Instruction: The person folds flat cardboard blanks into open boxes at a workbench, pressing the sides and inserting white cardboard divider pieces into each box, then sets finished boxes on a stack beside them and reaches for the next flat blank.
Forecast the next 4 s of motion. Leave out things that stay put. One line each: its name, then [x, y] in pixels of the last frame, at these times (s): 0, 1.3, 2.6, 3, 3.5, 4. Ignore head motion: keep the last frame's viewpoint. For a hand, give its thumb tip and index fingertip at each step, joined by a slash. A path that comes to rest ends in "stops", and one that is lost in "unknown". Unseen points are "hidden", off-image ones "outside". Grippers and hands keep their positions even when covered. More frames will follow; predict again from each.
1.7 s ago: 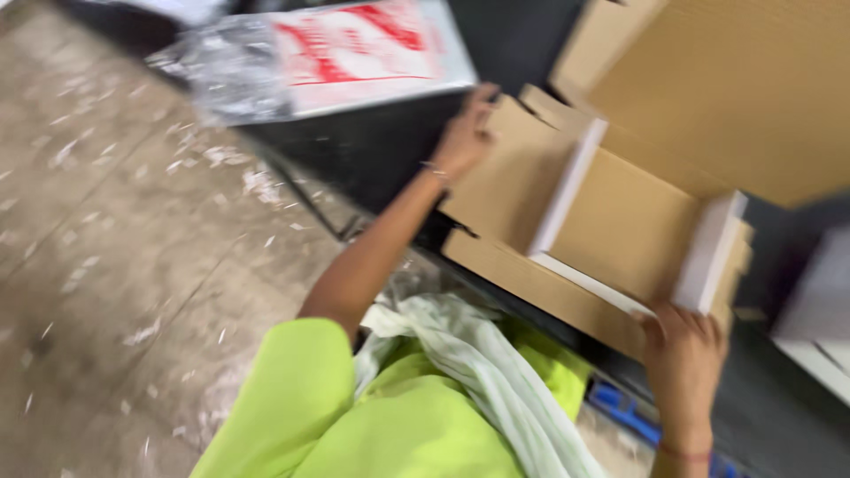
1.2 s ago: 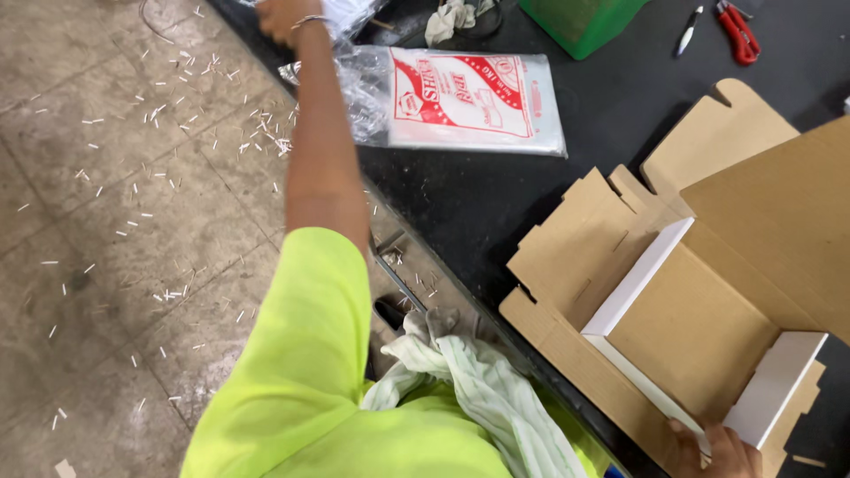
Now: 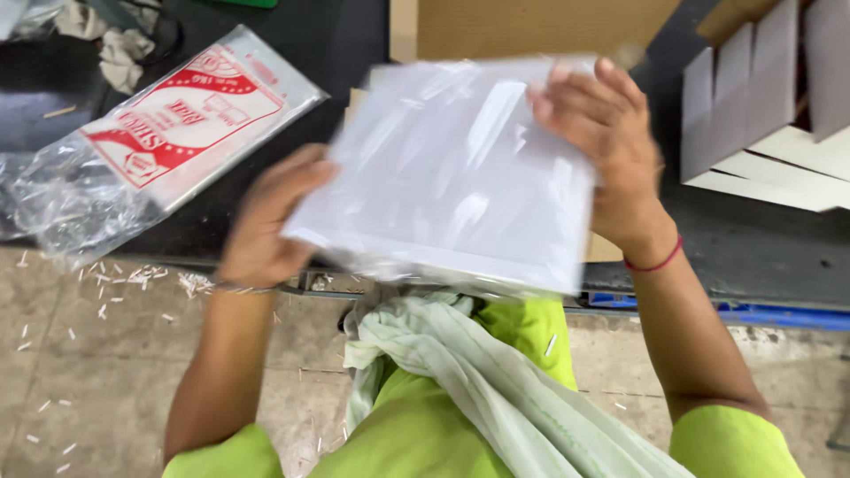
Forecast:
white cardboard mailer box: [511, 40] [503, 142] [508, 159] [514, 150] [534, 59] [530, 60]
plastic-wrapped white panel: [452, 179] [499, 153] hidden hidden hidden hidden
left hand: [301, 174]/[322, 156] outside [432, 235]/[436, 168] [439, 218]/[436, 147] outside outside
right hand: [526, 152]/[562, 91] outside [562, 256]/[574, 174] [572, 238]/[584, 166] [665, 9]/outside outside/[710, 0]

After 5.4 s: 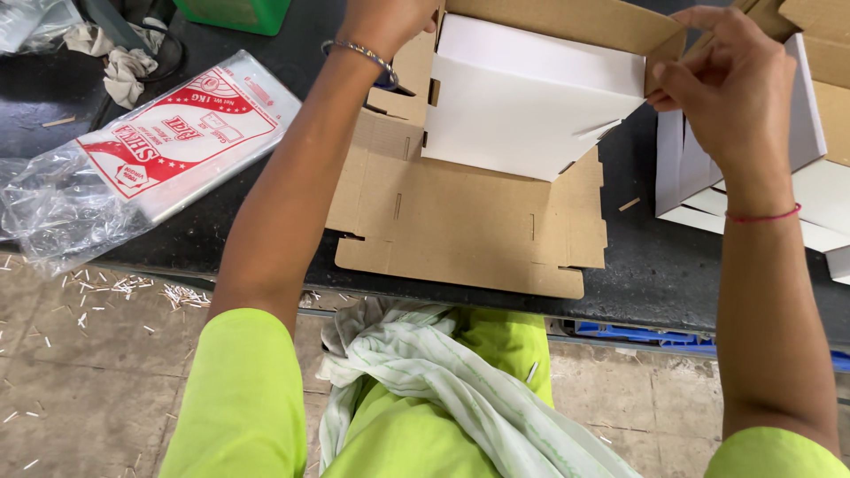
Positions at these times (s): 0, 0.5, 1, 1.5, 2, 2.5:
white cardboard mailer box: [531, 100] [531, 100] [526, 99] [520, 100] [526, 107] [533, 124]
left hand: outside/[428, 24] outside/[429, 29] [451, 26]/[448, 16] [521, 7]/[502, 7] unknown
right hand: [665, 67]/[676, 30] [663, 70]/[678, 33] [650, 87]/[661, 63] [649, 90]/[638, 84] [603, 134]/[586, 128] [534, 294]/[510, 247]

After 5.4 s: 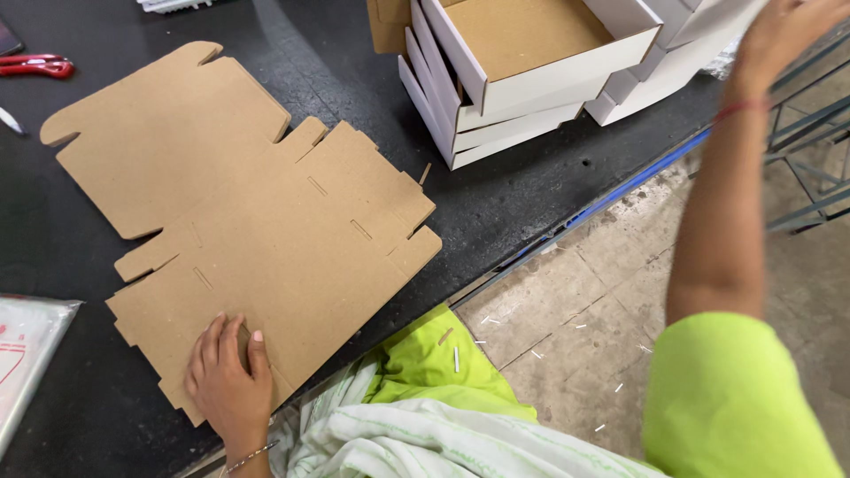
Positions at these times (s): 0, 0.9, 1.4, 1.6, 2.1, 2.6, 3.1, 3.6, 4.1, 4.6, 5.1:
white cardboard mailer box: [724, 13] [744, 3] outside hidden hidden hidden hidden hidden hidden hidden hidden
cardboard box blank: [252, 219] [252, 219] [252, 219] [251, 220] [271, 229] [276, 228] [278, 225] [279, 225] [295, 208] [294, 218] [299, 224]
left hand: [258, 335]/[238, 320] [259, 336]/[240, 320] [262, 336]/[242, 318] [263, 332]/[243, 317] [196, 384]/[138, 393] [174, 364]/[126, 368] [218, 342]/[217, 328] [339, 299]/[284, 276] [185, 228]/[198, 237] [227, 239]/[202, 214] [252, 218]/[239, 217]
right hand: outside [696, 9]/outside outside [684, 20]/[661, 23] [416, 194]/[427, 164] [422, 191]/[427, 166] [411, 203]/[408, 196] [332, 297]/[335, 243] [313, 143]/[318, 158] [330, 192]/[330, 145] [295, 190]/[299, 180]

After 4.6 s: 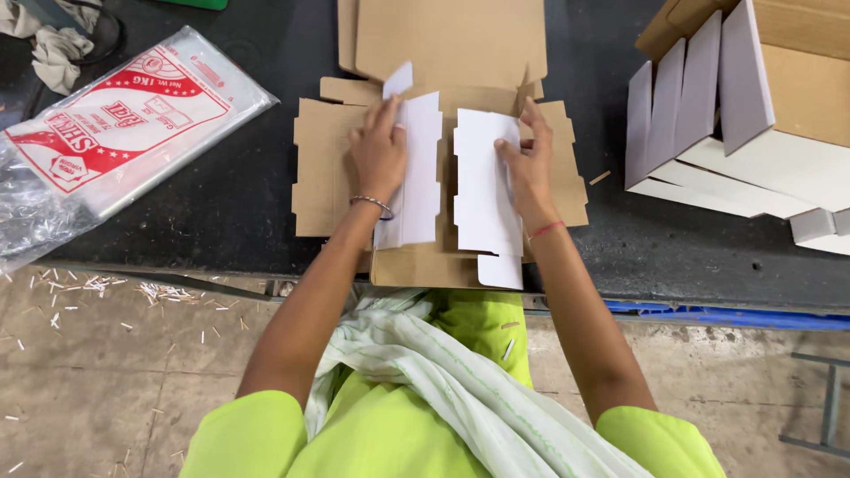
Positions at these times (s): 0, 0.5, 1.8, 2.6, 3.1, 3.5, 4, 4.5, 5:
cardboard box blank: [449, 146] [451, 153] [451, 170] [449, 159] [449, 158] [446, 163] [469, 166] [464, 165] [488, 120]
left hand: [398, 128]/[394, 95] [429, 124]/[418, 116] [421, 285]/[418, 252] [288, 75]/[320, 75] [341, 51]/[386, 88] [354, 77]/[357, 92] [404, 135]/[371, 110] [385, 142]/[364, 118] [463, 227]/[456, 208]
right hand: [499, 143]/[528, 105] [480, 124]/[486, 117] [493, 298]/[498, 280] [470, 246]/[464, 240] [467, 248]/[465, 241] [463, 246]/[460, 232] [446, 262]/[432, 243] [409, 255]/[428, 221] [509, 198]/[502, 181]

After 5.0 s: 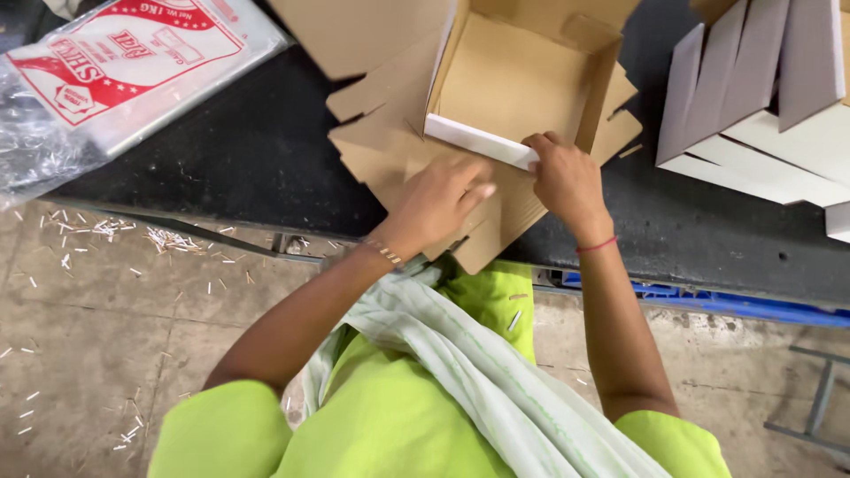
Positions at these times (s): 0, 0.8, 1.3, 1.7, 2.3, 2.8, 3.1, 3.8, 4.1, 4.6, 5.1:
cardboard box blank: [518, 80] [525, 80] [491, 92] [506, 87] [495, 78] [491, 74] [492, 75] [492, 76] [484, 90] [494, 94] [668, 44]
cardboard box blank: [405, 133] [405, 133] [405, 133] [405, 133] [405, 133] [405, 133] [405, 133] [405, 133] [405, 133] [405, 133] [457, 105]
left hand: [482, 192]/[476, 172] [485, 152]/[476, 143] [480, 168]/[494, 148] [420, 123]/[424, 98] [485, 182]/[464, 173] [471, 138]/[460, 108] [486, 151]/[481, 136] [504, 155]/[474, 149] [516, 154]/[515, 105] [418, 183]/[389, 162] [387, 194]/[348, 159]
right hand: [532, 166]/[527, 147] [494, 165]/[516, 157] [626, 119]/[606, 82] [558, 187]/[560, 143] [563, 165]/[543, 149] [548, 134]/[538, 93] [545, 144]/[525, 124] [494, 164]/[518, 137] [562, 130]/[577, 100] [456, 185]/[461, 161] [704, 161]/[668, 144]

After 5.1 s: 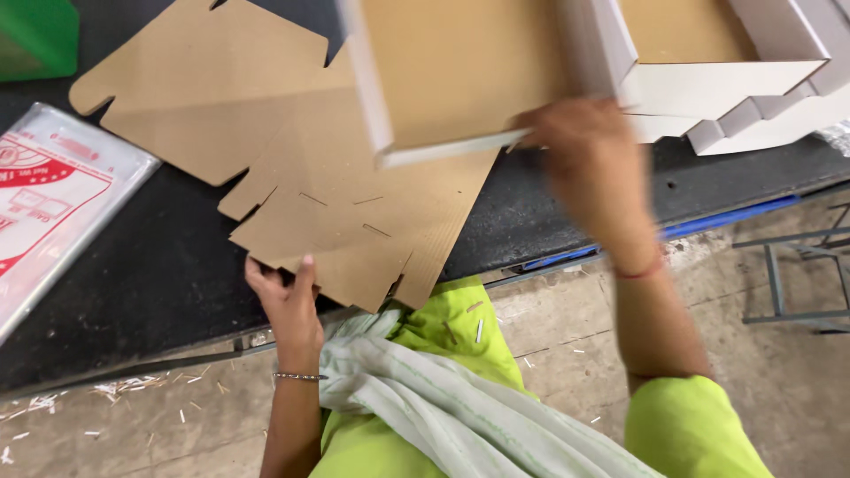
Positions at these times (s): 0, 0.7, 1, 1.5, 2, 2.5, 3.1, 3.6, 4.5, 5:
cardboard box blank: [471, 66] [592, 39] stops
cardboard box blank: [332, 166] [330, 172] [338, 178] [342, 172] [338, 193] [340, 188] [351, 169] [355, 171] stops
left hand: [312, 263]/[262, 243] [198, 252]/[178, 236] [201, 254]/[182, 234] [203, 256]/[184, 237] [198, 258]/[181, 243] [221, 277]/[177, 265] [242, 260]/[233, 238] [390, 226]/[338, 195] [266, 142]/[257, 137] [299, 165]/[291, 138]
right hand: [558, 140]/[524, 137] [581, 141]/[575, 128] [382, 192]/[394, 139] [305, 239]/[279, 210] [562, 230]/[562, 231] [478, 177]/[496, 147] [491, 174]/[484, 152] [395, 228]/[401, 182] [406, 125]/[423, 98] [403, 139]/[395, 103]

